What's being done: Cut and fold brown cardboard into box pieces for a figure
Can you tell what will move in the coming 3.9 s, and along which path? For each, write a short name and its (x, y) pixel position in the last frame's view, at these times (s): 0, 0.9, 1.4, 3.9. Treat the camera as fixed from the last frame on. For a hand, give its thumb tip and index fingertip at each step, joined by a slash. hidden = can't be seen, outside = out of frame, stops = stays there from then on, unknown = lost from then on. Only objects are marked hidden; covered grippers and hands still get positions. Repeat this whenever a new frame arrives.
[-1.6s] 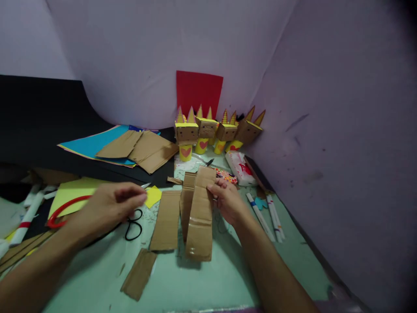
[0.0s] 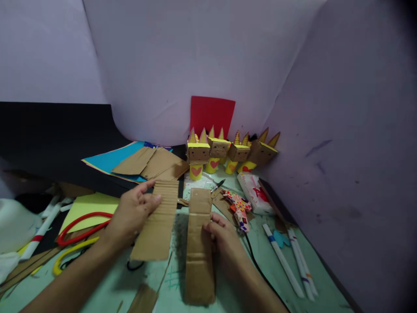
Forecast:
long creased cardboard strip: (199, 246) hidden hidden (215, 214)
wide ribbed cardboard strip: (157, 220) (176, 248) (191, 247) (198, 247)
left hand: (169, 199)/(161, 183) (180, 217)/(172, 197) (187, 232)/(191, 213) unknown
right hand: (204, 228)/(199, 222) (188, 235)/(181, 237) (201, 227)/(193, 224) (206, 221)/(197, 215)

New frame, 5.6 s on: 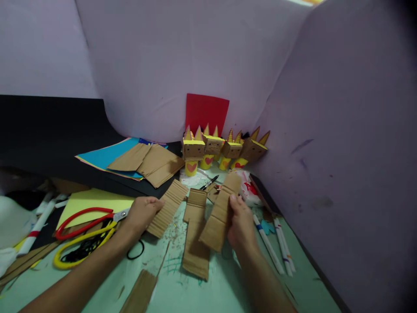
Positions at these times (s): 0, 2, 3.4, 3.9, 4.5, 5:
long creased cardboard strip: (220, 211) (219, 220) (193, 220) (174, 228) (176, 216) (180, 208)
wide ribbed cardboard strip: (167, 208) (153, 206) stops
plain cardboard strip: (197, 243) (150, 176) (125, 181) stops
left hand: (165, 202)/(161, 211) (137, 195)/(143, 189) (181, 230)/(176, 224) (178, 214)/(181, 218) (180, 217)/(180, 219) (180, 223)/(182, 223)
right hand: (230, 194)/(226, 192) (222, 198)/(221, 197) (213, 204)/(215, 210) (192, 241)/(182, 241) (187, 239)/(180, 233) (190, 235)/(183, 235)

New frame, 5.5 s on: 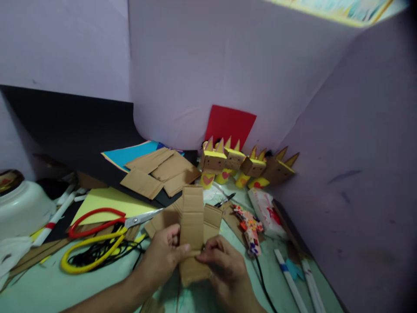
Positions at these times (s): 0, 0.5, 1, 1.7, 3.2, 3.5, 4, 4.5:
long creased cardboard strip: (193, 233) (231, 245) (245, 233) (202, 267) (204, 254) (205, 254) (205, 257) (203, 253)
left hand: (198, 243)/(198, 231) (197, 247)/(206, 231) outside/(242, 287) outside/(203, 311) (189, 279)/(182, 289) (191, 282)/(178, 291) (201, 266)/(193, 278) (195, 240)/(191, 246)
right hand: (207, 259)/(197, 259) (249, 269)/(238, 256) (257, 254)/(257, 254) (218, 309)/(203, 304) (211, 289)/(213, 306) (207, 289)/(214, 303) stops

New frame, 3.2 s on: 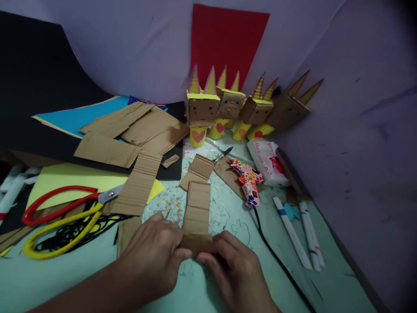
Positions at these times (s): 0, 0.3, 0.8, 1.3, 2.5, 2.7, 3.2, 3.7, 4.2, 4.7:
long creased cardboard strip: (197, 219) (196, 221) (195, 227) (193, 221) (194, 237) (193, 238) (206, 251) (197, 248) (197, 239) (198, 225)
left hand: (181, 245)/(175, 255) (183, 250)/(169, 260) (189, 240)/(181, 251) (179, 214)/(177, 219) (192, 212)/(208, 211) (192, 222)/(210, 220) (189, 216)/(184, 205) (183, 239)/(185, 249) (172, 281)/(193, 279) (180, 254)/(184, 262)
right hand: (204, 253)/(208, 264) (200, 253)/(209, 262) (200, 256)/(207, 262) (199, 258)/(205, 265) (198, 263)/(194, 225) (198, 262)/(192, 225) (218, 291)/(208, 290) (218, 273)/(203, 273) (218, 268)/(204, 272) (210, 259)/(207, 259)

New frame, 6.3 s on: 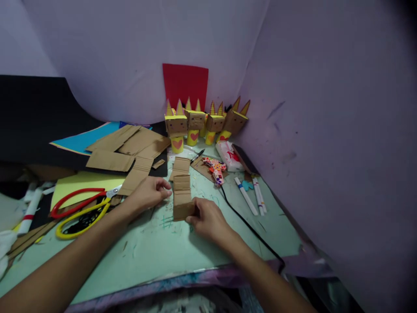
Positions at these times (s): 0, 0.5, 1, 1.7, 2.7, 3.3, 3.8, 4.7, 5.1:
long creased cardboard strip: (182, 198) (183, 200) (182, 206) (183, 207) (187, 219) (187, 221) (187, 221) (183, 214) (181, 211)
left hand: (174, 196)/(173, 194) (180, 194)/(181, 191) (182, 197)/(178, 200) (179, 197)/(176, 203) (177, 203)/(174, 207) (176, 203)/(173, 207) (171, 206)/(171, 209) (165, 212)/(172, 211) (165, 214)/(179, 201)
right hand: (191, 220)/(191, 215) (195, 222)/(184, 216) (194, 222)/(187, 218) (197, 221)/(190, 219) (193, 195)/(191, 199) (188, 202)/(187, 200) (191, 202)/(186, 201) (195, 221)/(199, 220) (191, 224)/(185, 189)

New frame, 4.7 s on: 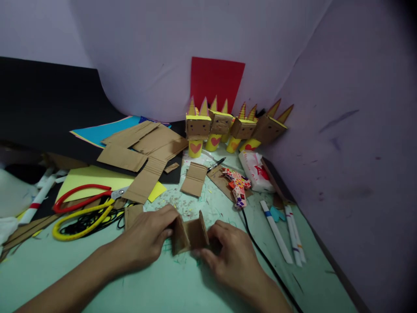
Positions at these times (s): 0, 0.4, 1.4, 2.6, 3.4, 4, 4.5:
left hand: (169, 229)/(178, 230) (169, 232)/(188, 218) (180, 245)/(197, 215) (182, 246)/(197, 214) (187, 245)/(200, 216) (185, 244)/(198, 215) (184, 243)/(196, 214)
right hand: (203, 249)/(210, 249) (198, 252)/(197, 204) (192, 258)/(190, 214) (191, 259)/(185, 221) (185, 267)/(191, 209) (190, 252)/(193, 209) (193, 254)/(194, 211)

